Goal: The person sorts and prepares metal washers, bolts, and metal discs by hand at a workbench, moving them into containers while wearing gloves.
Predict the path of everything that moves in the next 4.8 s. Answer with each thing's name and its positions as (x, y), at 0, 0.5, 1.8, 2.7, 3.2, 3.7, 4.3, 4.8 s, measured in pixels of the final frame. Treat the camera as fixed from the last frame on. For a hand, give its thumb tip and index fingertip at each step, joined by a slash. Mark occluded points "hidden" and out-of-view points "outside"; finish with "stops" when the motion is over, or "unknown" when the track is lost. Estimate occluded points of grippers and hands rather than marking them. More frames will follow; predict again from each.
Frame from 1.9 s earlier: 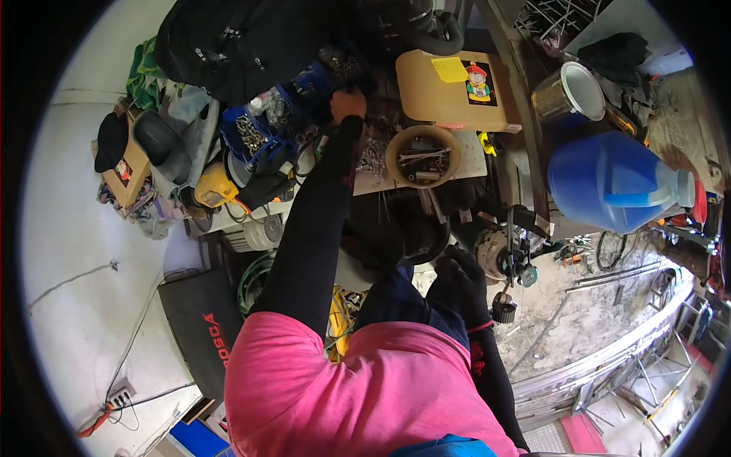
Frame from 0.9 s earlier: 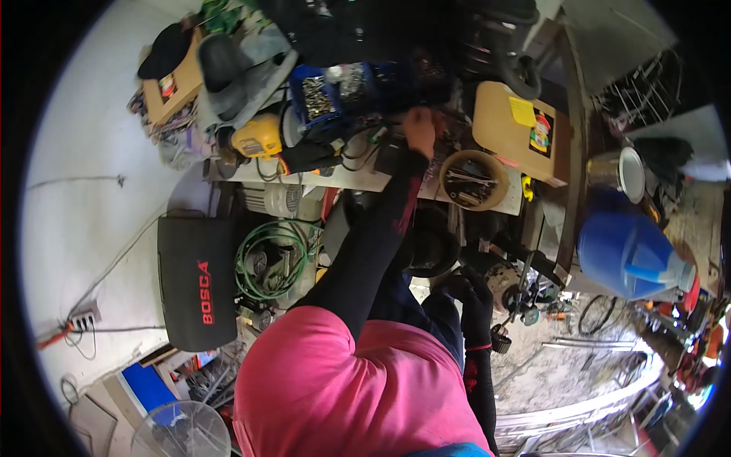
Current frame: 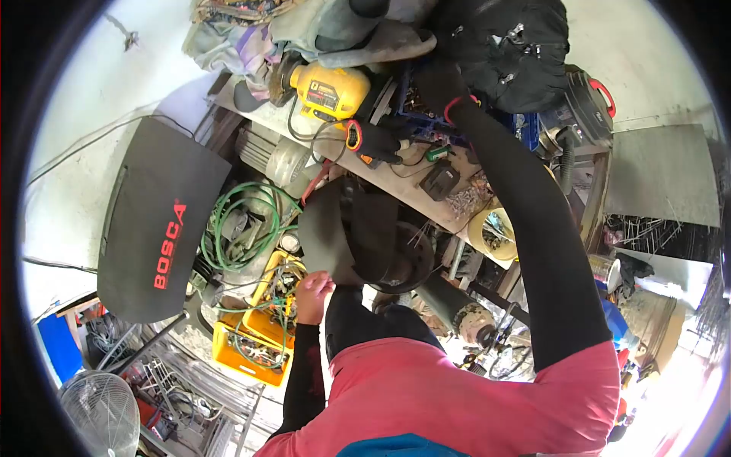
left hand: (323, 277)/(327, 275) (306, 283)/(309, 284) (359, 248)/(360, 249) (464, 282)/(462, 279) (477, 302)/(482, 296) (497, 219)/(498, 216) (463, 117)/(463, 111) (496, 143)/(494, 142)
right hand: (421, 74)/(419, 71) (415, 74)/(418, 74) (434, 228)/(425, 218) (462, 294)/(466, 282) (483, 303)/(473, 292) (491, 306)/(483, 294) (491, 322)/(488, 312) (489, 313)/(489, 302)

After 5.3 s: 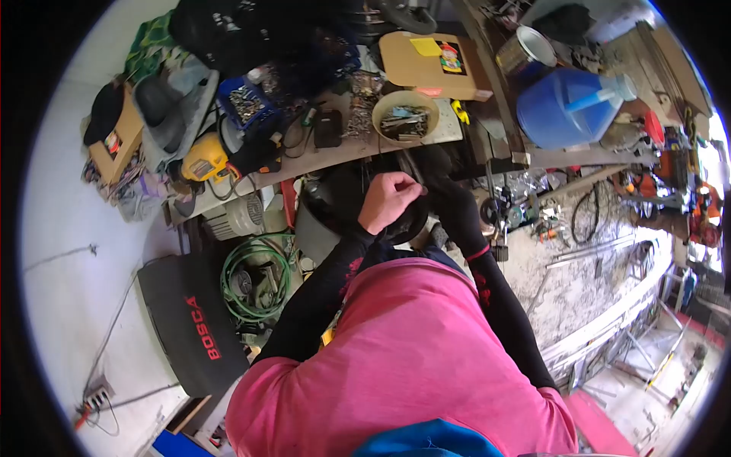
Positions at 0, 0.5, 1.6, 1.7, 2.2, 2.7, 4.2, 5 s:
black work glove with orange cuff: (257, 157) (257, 157) (257, 157) (257, 157) (257, 157) (257, 157) (359, 194) (375, 186)
small metal fastener: (424, 191) (427, 209) (432, 174) (413, 140) hidden hidden hidden hidden
left hand: (419, 187)/(418, 190) (427, 208)/(425, 206) (430, 169)/(425, 171) (414, 139)/(407, 143) (373, 117)/(361, 132) (254, 205)/(241, 199) (353, 202)/(348, 195) (353, 212)/(349, 202)
right hand: (433, 201)/(429, 182) (441, 217)/(434, 204) (459, 208)/(457, 188) (464, 209)/(465, 189) (456, 219)/(454, 210) (401, 208)/(390, 190) (358, 190)/(357, 183) (394, 184)/(387, 180)

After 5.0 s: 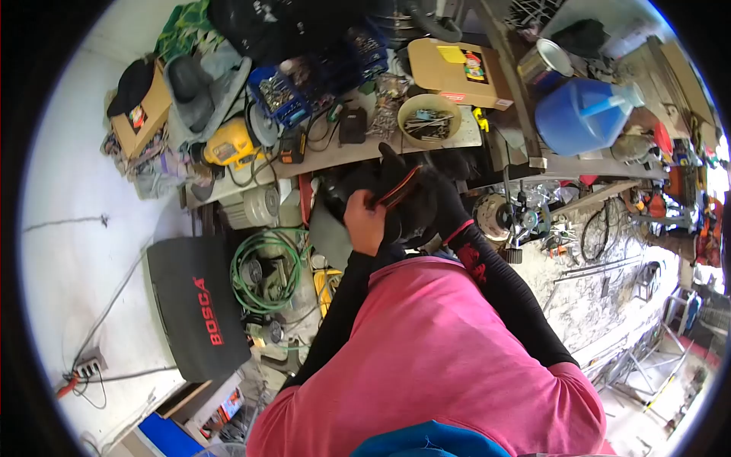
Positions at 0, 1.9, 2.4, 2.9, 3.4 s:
black work glove with orange cuff: (396, 183) (356, 201) (362, 217) (361, 229) (363, 237)
left hand: (375, 203)/(372, 193) (381, 219)/(382, 211) (372, 211)/(371, 198) (348, 212)/(364, 213) (363, 218)/(374, 222)
right hand: (416, 179)/(410, 175) (374, 220)/(371, 219) (362, 247)/(363, 242) (352, 246)/(359, 245) (365, 231)/(370, 229)

